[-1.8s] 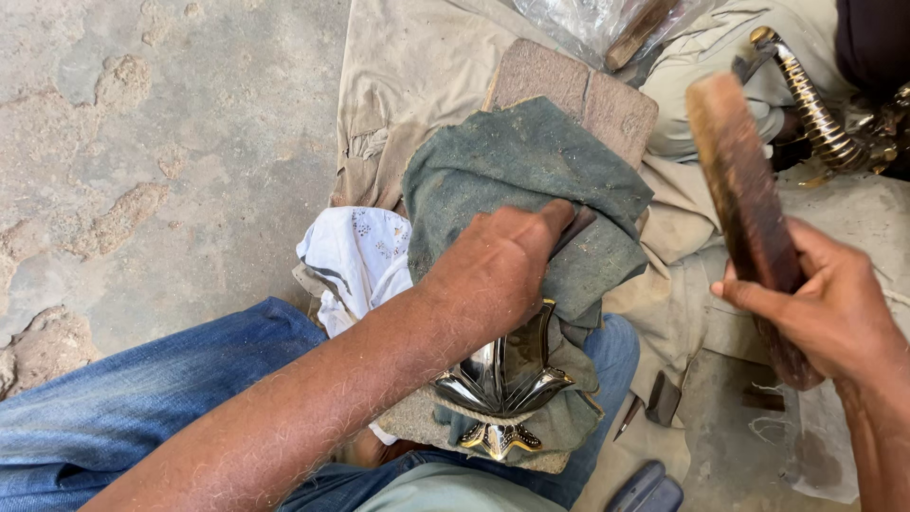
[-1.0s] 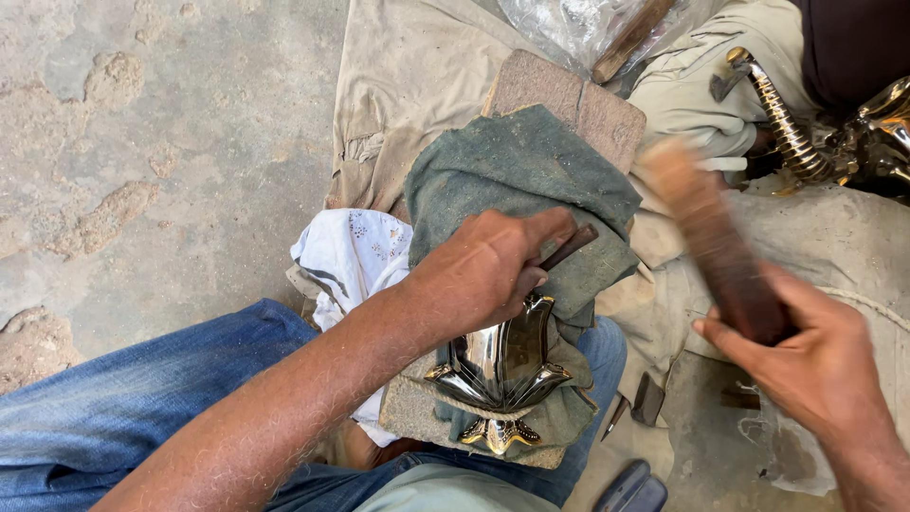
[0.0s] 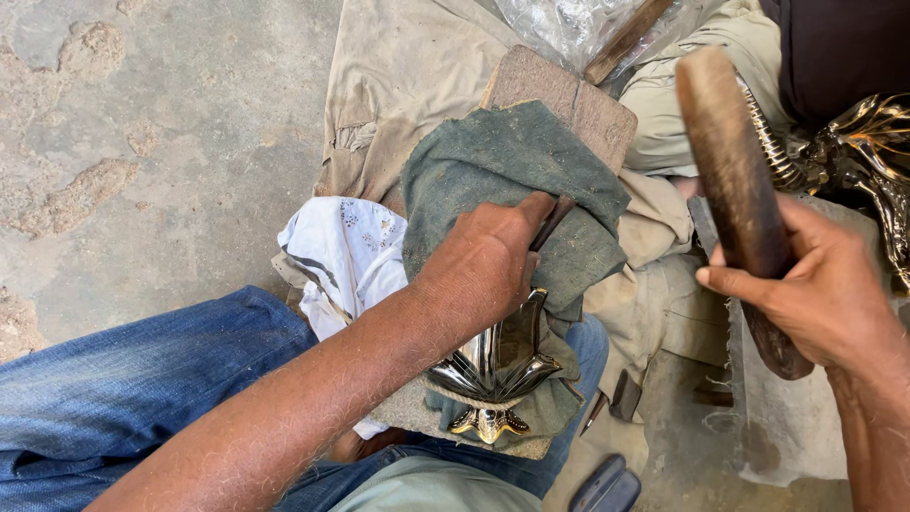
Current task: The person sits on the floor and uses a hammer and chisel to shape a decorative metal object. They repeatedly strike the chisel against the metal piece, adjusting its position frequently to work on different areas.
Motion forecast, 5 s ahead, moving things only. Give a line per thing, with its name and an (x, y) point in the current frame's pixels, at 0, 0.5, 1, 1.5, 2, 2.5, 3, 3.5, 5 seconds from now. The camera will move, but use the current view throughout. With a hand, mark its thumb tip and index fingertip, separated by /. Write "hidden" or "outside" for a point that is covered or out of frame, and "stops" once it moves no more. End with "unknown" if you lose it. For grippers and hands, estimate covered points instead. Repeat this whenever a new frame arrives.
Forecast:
wooden mallet stick: (742, 210) (815, 171) (821, 176) (696, 247) (832, 180) (754, 148) (713, 196) (679, 231) (740, 220)
small steel chisel: (549, 228) (544, 227) (545, 233) (546, 235) (539, 229) (526, 223) (531, 241) (525, 242) (528, 267)
left hand: (527, 255)/(549, 203) (529, 265)/(537, 208) (529, 265)/(549, 208) (531, 263)/(553, 213) (525, 261)/(544, 207) (521, 256)/(529, 199) (518, 271)/(533, 219) (523, 272)/(530, 215) (527, 282)/(546, 227)
right hand: (711, 280)/(718, 214) (739, 214)/(783, 144) (725, 240)/(755, 221) (733, 330)/(730, 296) (726, 251)/(747, 244) (706, 240)/(714, 205) (729, 279)/(756, 254) (749, 292)/(755, 267) (704, 287)/(725, 249)

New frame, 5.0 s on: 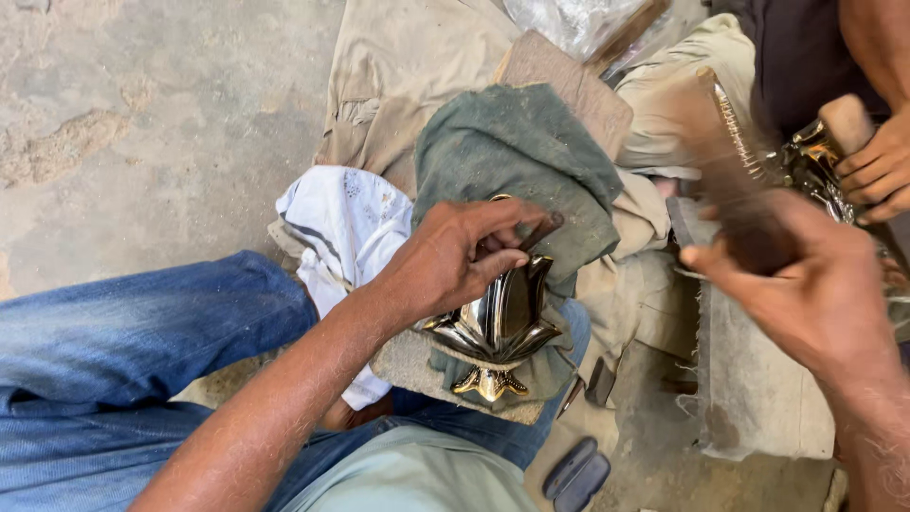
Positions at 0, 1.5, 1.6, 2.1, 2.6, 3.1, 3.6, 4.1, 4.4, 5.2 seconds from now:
wooden mallet stick: (739, 199) (400, 434) (451, 418) (758, 259) (606, 124) (577, 145) (574, 172) (631, 162) (552, 180) (599, 177)
small steel chisel: (535, 236) (453, 198) (456, 183) (505, 168) (492, 164) (488, 162) (506, 164) (520, 177) (501, 185) (519, 207)
black and gold metal vase: (498, 306) (457, 285) (452, 278) stops
left hand: (533, 252)/(554, 196) (445, 227)/(464, 195) (450, 215)/(463, 181) (502, 197)/(499, 158) (498, 195)/(486, 157) (497, 197)/(487, 155) (498, 199)/(499, 162) (509, 211)/(515, 173) (496, 217)/(496, 180) (516, 231)/(525, 188)
right hand: (702, 264)/(723, 228) (429, 475)/(421, 413) (451, 454)/(458, 414) (687, 325)/(713, 245) (621, 200)/(632, 131) (623, 204)/(610, 136) (612, 248)/(600, 187) (609, 229)/(623, 171) (597, 254)/(596, 206) (611, 249)/(624, 219)

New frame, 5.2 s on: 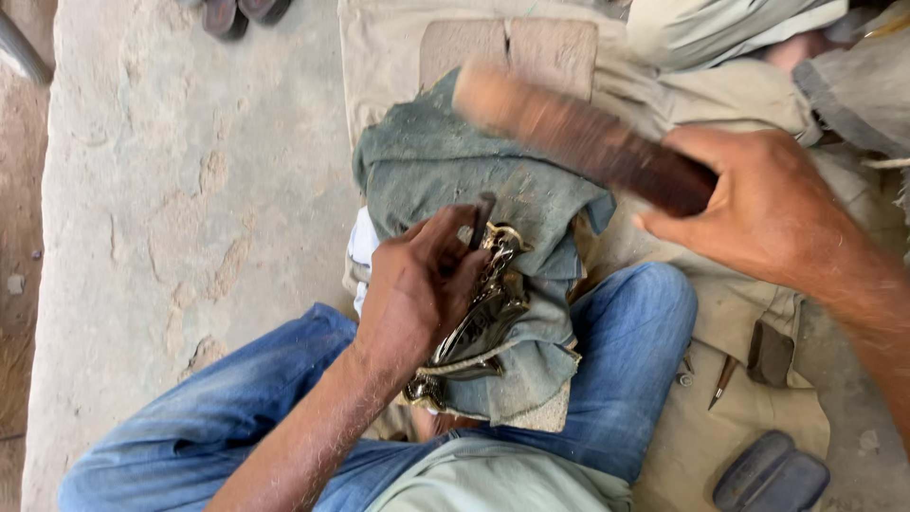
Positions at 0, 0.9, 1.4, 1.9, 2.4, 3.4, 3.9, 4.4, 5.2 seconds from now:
wooden mallet stick: (597, 145) (616, 170) (703, 161) (649, 194) (680, 275) (657, 357) (662, 268) (613, 30) (713, 253)
small steel chisel: (479, 228) (481, 234) (500, 232) (496, 231) (428, 255) (417, 213) (472, 175) (497, 160) (417, 196)
left hand: (484, 251)/(479, 208) (488, 261)/(483, 214) (495, 263)/(498, 218) (496, 264)/(490, 221) (437, 291)/(421, 257) (428, 242)/(426, 216) (474, 208)/(468, 184) (489, 193)/(491, 161) (425, 239)/(424, 195)
right hand: (649, 221)/(661, 176) (662, 243)/(684, 213) (675, 253)/(692, 235) (695, 266)/(705, 226) (657, 325)/(670, 312) (663, 370)/(657, 373) (668, 322)/(680, 299) (679, 155)/(689, 114) (715, 307)/(735, 290)

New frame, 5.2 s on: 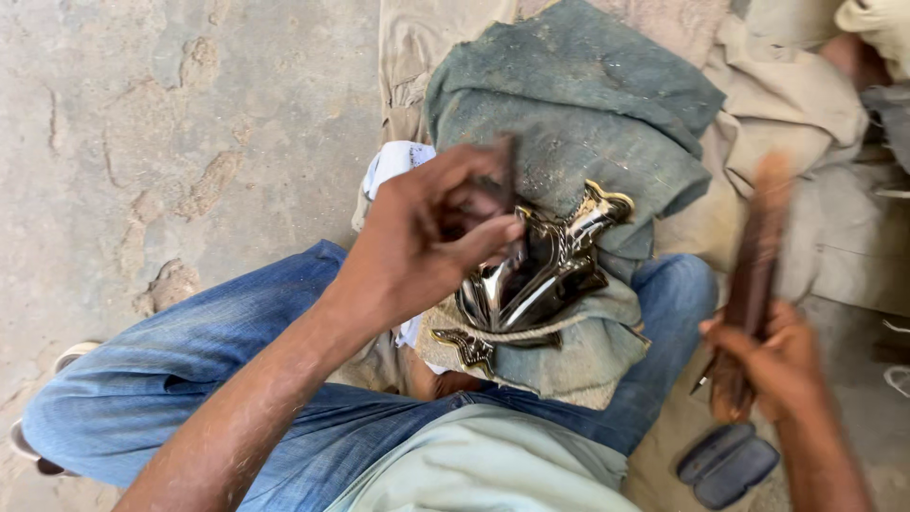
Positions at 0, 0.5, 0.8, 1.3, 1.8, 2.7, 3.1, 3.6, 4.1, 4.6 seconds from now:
wooden mallet stick: (752, 284) (566, 495) (566, 495) (566, 495) (566, 495) (566, 495) (635, 462) (717, 422) (796, 385) (730, 343)
small steel chisel: (509, 182) (411, 290) (417, 295) (449, 291) (457, 329) (416, 291) (393, 275) (437, 260) (502, 218) (636, 249)
black and gold metal vase: (535, 273) (535, 273) (535, 273) (519, 283) (522, 296) stops
thin beige rope: (515, 337) (515, 337) (515, 337) (517, 330) (503, 361) (505, 368) stops
left hand: (510, 234)/(515, 182) (426, 310)/(415, 288) (436, 310)/(424, 288) (460, 312)/(456, 279) (431, 346)/(451, 331) (412, 315)/(427, 282) (405, 283)/(411, 268) (455, 283)/(453, 263) (515, 261)/(513, 235) (614, 245)/(642, 239)
right hand: (708, 329)/(725, 314) (629, 405)/(644, 378) (578, 322)/(590, 290) (573, 326)/(579, 298) (553, 376)/(558, 363) (624, 323)/(626, 297) (595, 277)/(593, 261) (585, 275)/(588, 249) (706, 390)/(741, 361) (638, 385)/(660, 366)

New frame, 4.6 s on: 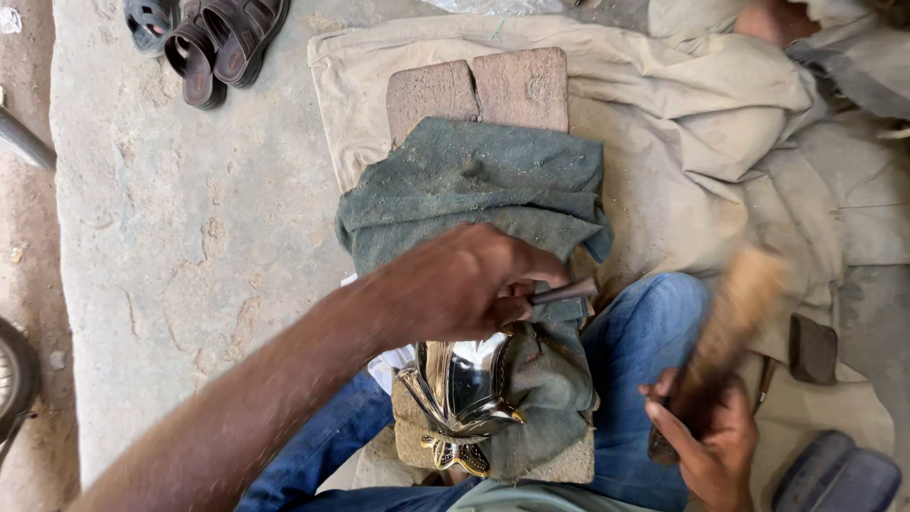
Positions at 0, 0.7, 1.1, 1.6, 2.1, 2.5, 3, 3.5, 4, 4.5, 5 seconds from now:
wooden mallet stick: (715, 353) (644, 381) (719, 361) (696, 364) (748, 387) (771, 379) (671, 368) (776, 344) (607, 369) (579, 381) (600, 153)
small steel chisel: (555, 294) (545, 307) (544, 296) (530, 295) (528, 294) (526, 290) (524, 291) (511, 291) (401, 306) (427, 304) (433, 225)
black and gold metal vase: (461, 377) (461, 377) (461, 377) (461, 377) (461, 377) (461, 377) (461, 377) (461, 377) (448, 345) (458, 340) (460, 346)
left hand: (529, 299)/(562, 281) (508, 321)/(551, 310) (508, 319)/(548, 299) (502, 322)/(557, 284) (505, 324)/(546, 288) (503, 324)/(553, 277) (498, 322)/(534, 285) (496, 321)/(542, 274) (405, 329)/(413, 289) (431, 334)/(431, 288) (441, 246)/(439, 221)
right hand: (648, 404)/(668, 379) (610, 427)/(623, 390) (635, 399)/(651, 385) (636, 413)/(650, 394) (692, 418)/(707, 387) (699, 416)/(713, 402) (694, 443)/(699, 411) (706, 421)/(727, 404) (583, 448)/(590, 398) (579, 428)/(578, 379) (669, 295)/(680, 211)

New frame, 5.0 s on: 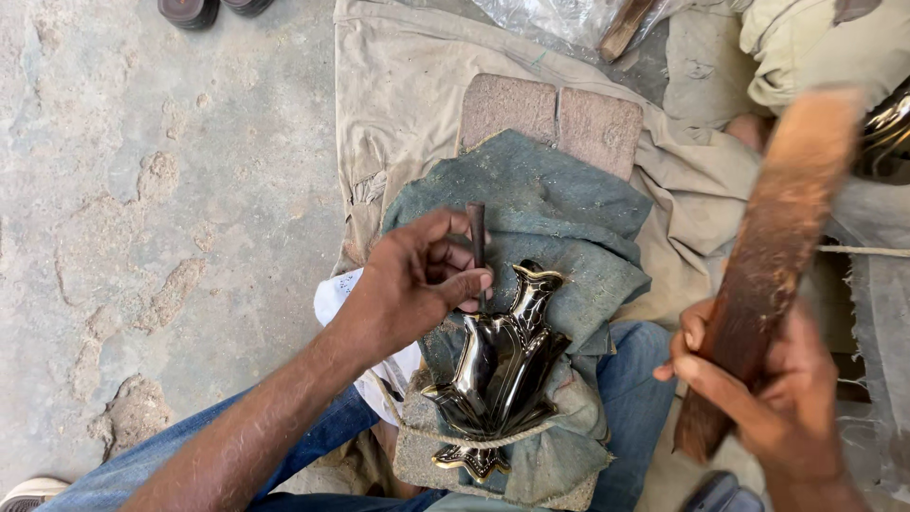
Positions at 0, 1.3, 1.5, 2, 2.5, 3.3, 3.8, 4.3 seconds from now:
wooden mallet stick: (764, 270) (611, 179) (619, 160) (670, 132) (644, 232) (737, 143) (678, 205) (773, 257)
small steel chisel: (479, 253) (504, 278) (500, 275) (501, 273) (501, 280) (504, 281) (499, 283) (471, 283)
left hand: (486, 278)/(485, 251) (507, 303)/(504, 273) (509, 302)/(506, 280) (505, 301)/(503, 289) (499, 302)/(503, 290) (496, 305)/(518, 274) (492, 306)/(516, 274) (467, 334)/(479, 295)
right hand: (687, 365)/(706, 293) (675, 232)/(643, 180) (668, 232)/(639, 176) (667, 213)/(657, 150) (719, 286)/(674, 219) (726, 245)/(728, 204) (748, 270)/(722, 216) (731, 341)/(748, 320)

